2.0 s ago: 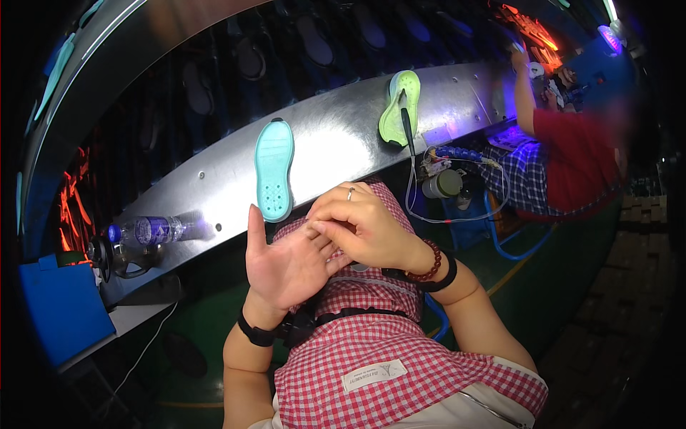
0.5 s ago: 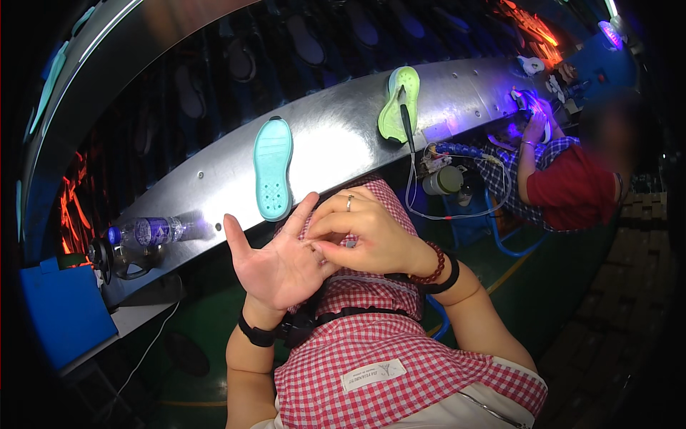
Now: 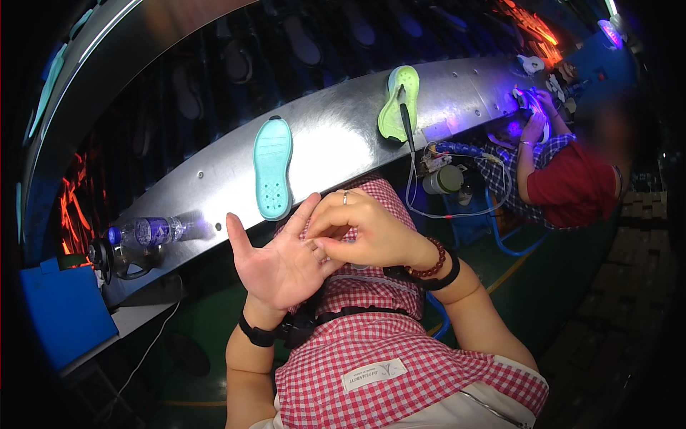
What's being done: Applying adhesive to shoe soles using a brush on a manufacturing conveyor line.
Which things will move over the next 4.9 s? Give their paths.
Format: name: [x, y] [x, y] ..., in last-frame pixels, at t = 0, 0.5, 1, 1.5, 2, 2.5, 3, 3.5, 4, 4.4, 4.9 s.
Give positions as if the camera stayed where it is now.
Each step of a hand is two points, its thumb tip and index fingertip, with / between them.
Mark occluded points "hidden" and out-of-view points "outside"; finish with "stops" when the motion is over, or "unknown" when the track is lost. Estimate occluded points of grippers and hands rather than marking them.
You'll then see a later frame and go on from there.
left hand: [228, 214]/[325, 197] [215, 227]/[296, 182] unknown
right hand: [324, 247]/[316, 237] [317, 239]/[315, 231] [315, 235]/[319, 234] [319, 229]/[318, 223] [317, 241]/[310, 232] [318, 240]/[314, 234] [318, 242]/[314, 235] [301, 258]/[289, 220] [290, 263]/[281, 213] [334, 220]/[331, 220] [431, 173]/[396, 180]

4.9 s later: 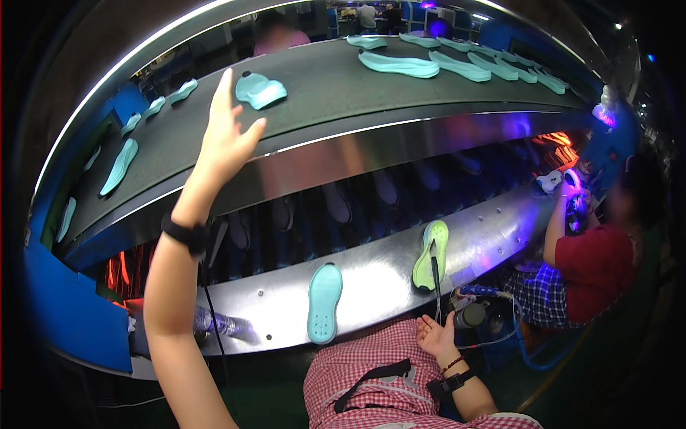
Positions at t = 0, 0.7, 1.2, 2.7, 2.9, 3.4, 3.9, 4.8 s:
turquoise shoe sole with black toe tip: [259, 91] [266, 117] [275, 286] [339, 329] [323, 320] [330, 329] [296, 318] [312, 291]
black glue brush with feed tube: [435, 270] [449, 262] [445, 258] [356, 305] [343, 340] [359, 341] [368, 338] [378, 360]
left hand: [262, 120]/[230, 72] [255, 132]/[245, 126] [221, 310]/[284, 294] [302, 322]/[338, 310] [290, 316]/[325, 302] [285, 321]/[321, 302] [253, 323]/[293, 292] [280, 324]/[315, 307]
right hand: [456, 310]/[425, 318] [478, 295]/[469, 287] [440, 257]/[441, 252] [346, 309]/[341, 300] [334, 341]/[328, 330] [345, 353]/[339, 342] [357, 350]/[351, 336] [367, 374]/[355, 364]

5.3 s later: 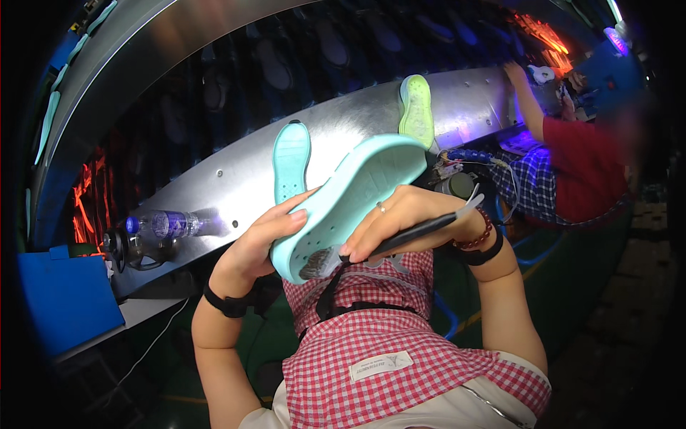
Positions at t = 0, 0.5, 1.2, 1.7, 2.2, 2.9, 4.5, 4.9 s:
turquoise shoe sole with black toe tip: [345, 204] [323, 211] [288, 210] [269, 213] [248, 195] [246, 148] [321, 212] [345, 180]
black glue brush with feed tube: [384, 245] [390, 215] [346, 242] [366, 255] [364, 213] [359, 226] [402, 241] [375, 194]
left hand: [297, 211]/[330, 195] [251, 211]/[293, 208] [224, 194]/[277, 164] [191, 209]/[246, 154] [164, 200]/[211, 142] [209, 195]/[254, 145] [284, 207]/[307, 204] [296, 191]/[324, 179]
right hand: [382, 263]/[365, 257] [392, 231]/[378, 218] [335, 244]/[330, 233] [351, 265]/[338, 255] [361, 226]/[349, 212] [344, 240]/[338, 225] [405, 239]/[379, 242] [379, 199]/[363, 188]

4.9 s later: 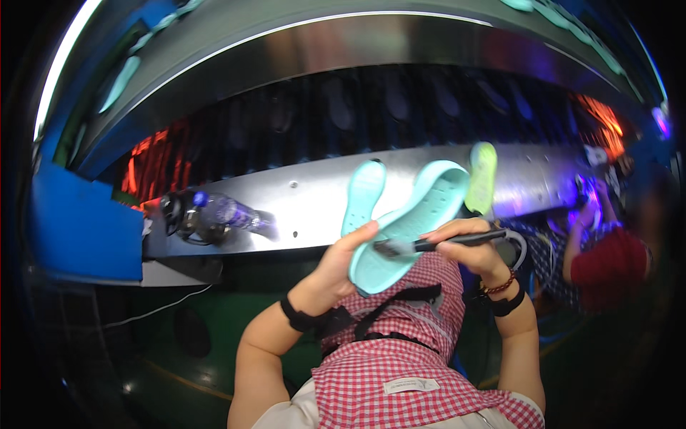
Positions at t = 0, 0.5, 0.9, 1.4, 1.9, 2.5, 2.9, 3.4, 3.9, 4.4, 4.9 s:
turquoise shoe sole with black toe tip: [407, 225] [324, 148] [156, 43] stops
turquoise shoe sole with black toe tip: [363, 198] [363, 198] [363, 198] [369, 198] [370, 195] [389, 188] [395, 191] [406, 197] [413, 223] [390, 232] [388, 232]
black glue brush with feed tube: [439, 243] [499, 219] [479, 213] [469, 212] [472, 197] [464, 198] [441, 210] [428, 220] [452, 229] [428, 230] [422, 194]
left hand: [376, 224]/[397, 220] [248, 167]/[303, 147] [164, 25]/[211, 20] [375, 225]/[350, 217] [365, 222]/[370, 218] [382, 238]/[381, 213] [388, 247]/[387, 216] [386, 257]/[390, 220] [397, 288]/[410, 229] [337, 212]/[402, 207] [342, 204]/[399, 198]
right hand: [441, 249]/[431, 236] [514, 229]/[504, 212] [497, 217]/[488, 204] [487, 213]/[478, 203] [492, 201]/[481, 190] [486, 200]/[476, 188] [464, 212]/[454, 197] [452, 220]/[439, 206] [473, 230]/[460, 216] [432, 237]/[425, 222] [416, 194]/[409, 183]

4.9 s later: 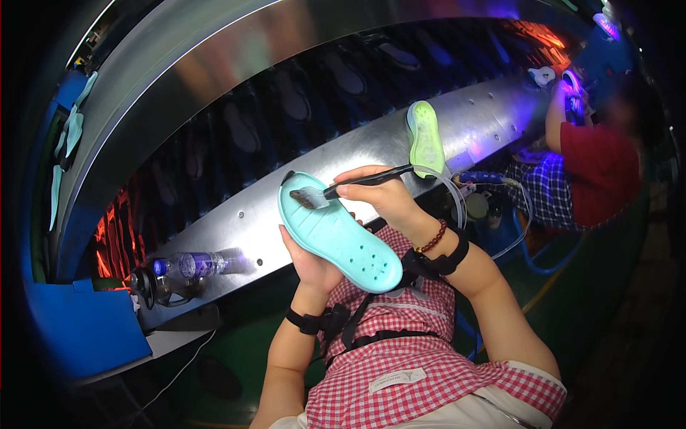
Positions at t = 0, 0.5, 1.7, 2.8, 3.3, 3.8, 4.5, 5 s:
turquoise shoe sole with black toe tip: [336, 234] [313, 229] [256, 226] [352, 247] [323, 249] [313, 246] [269, 243] [278, 207]
black glue brush with feed tube: [352, 187] [382, 247] [394, 250] [417, 272] [415, 269] [367, 249] [376, 269] [361, 261]
left hand: [279, 224]/[334, 197] [261, 219]/[310, 196] [191, 247]/[237, 180] [303, 248]/[335, 238] [256, 269]/[298, 250] [250, 240]/[306, 206] [204, 258]/[253, 199] [237, 256]/[277, 203]
right hand: [344, 190]/[335, 181] [375, 263]/[360, 250] [386, 271]/[374, 258] [417, 285]/[399, 283] [412, 285]/[402, 277] [355, 256]/[346, 242] [367, 284]/[356, 274] [359, 270]/[347, 256]

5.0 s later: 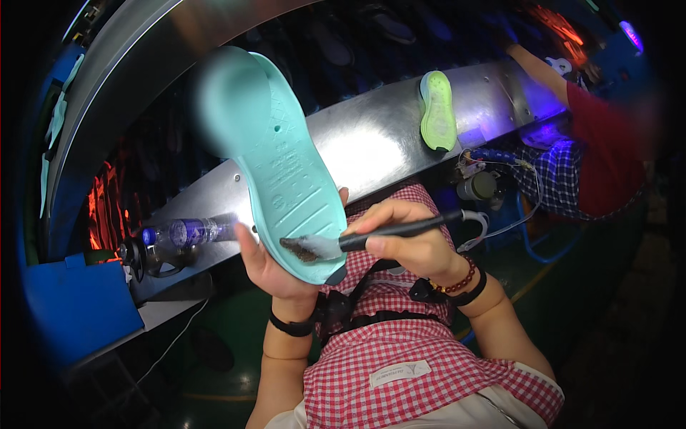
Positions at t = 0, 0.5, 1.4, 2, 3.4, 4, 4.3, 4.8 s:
turquoise shoe sole with black toe tip: [281, 169] [277, 166] [359, 231] [341, 221] [319, 189] [54, 93] [62, 85] [62, 85]
black glue brush with feed tube: [373, 236] [378, 240] [410, 262] [420, 229] [375, 202] [420, 162] [423, 156] [433, 159]
left hand: [231, 226]/[279, 165] [229, 220]/[273, 167] [322, 216]/[346, 213] [309, 216]/[329, 207] [283, 205]/[310, 191] [37, 152]/[58, 112] unknown
right hand: [371, 246]/[357, 230] [368, 255]/[353, 239] [408, 273]/[391, 271] [420, 240]/[402, 233] [366, 208]/[354, 194] [439, 161]/[422, 151] [435, 153]/[421, 146] [444, 157]/[434, 149]

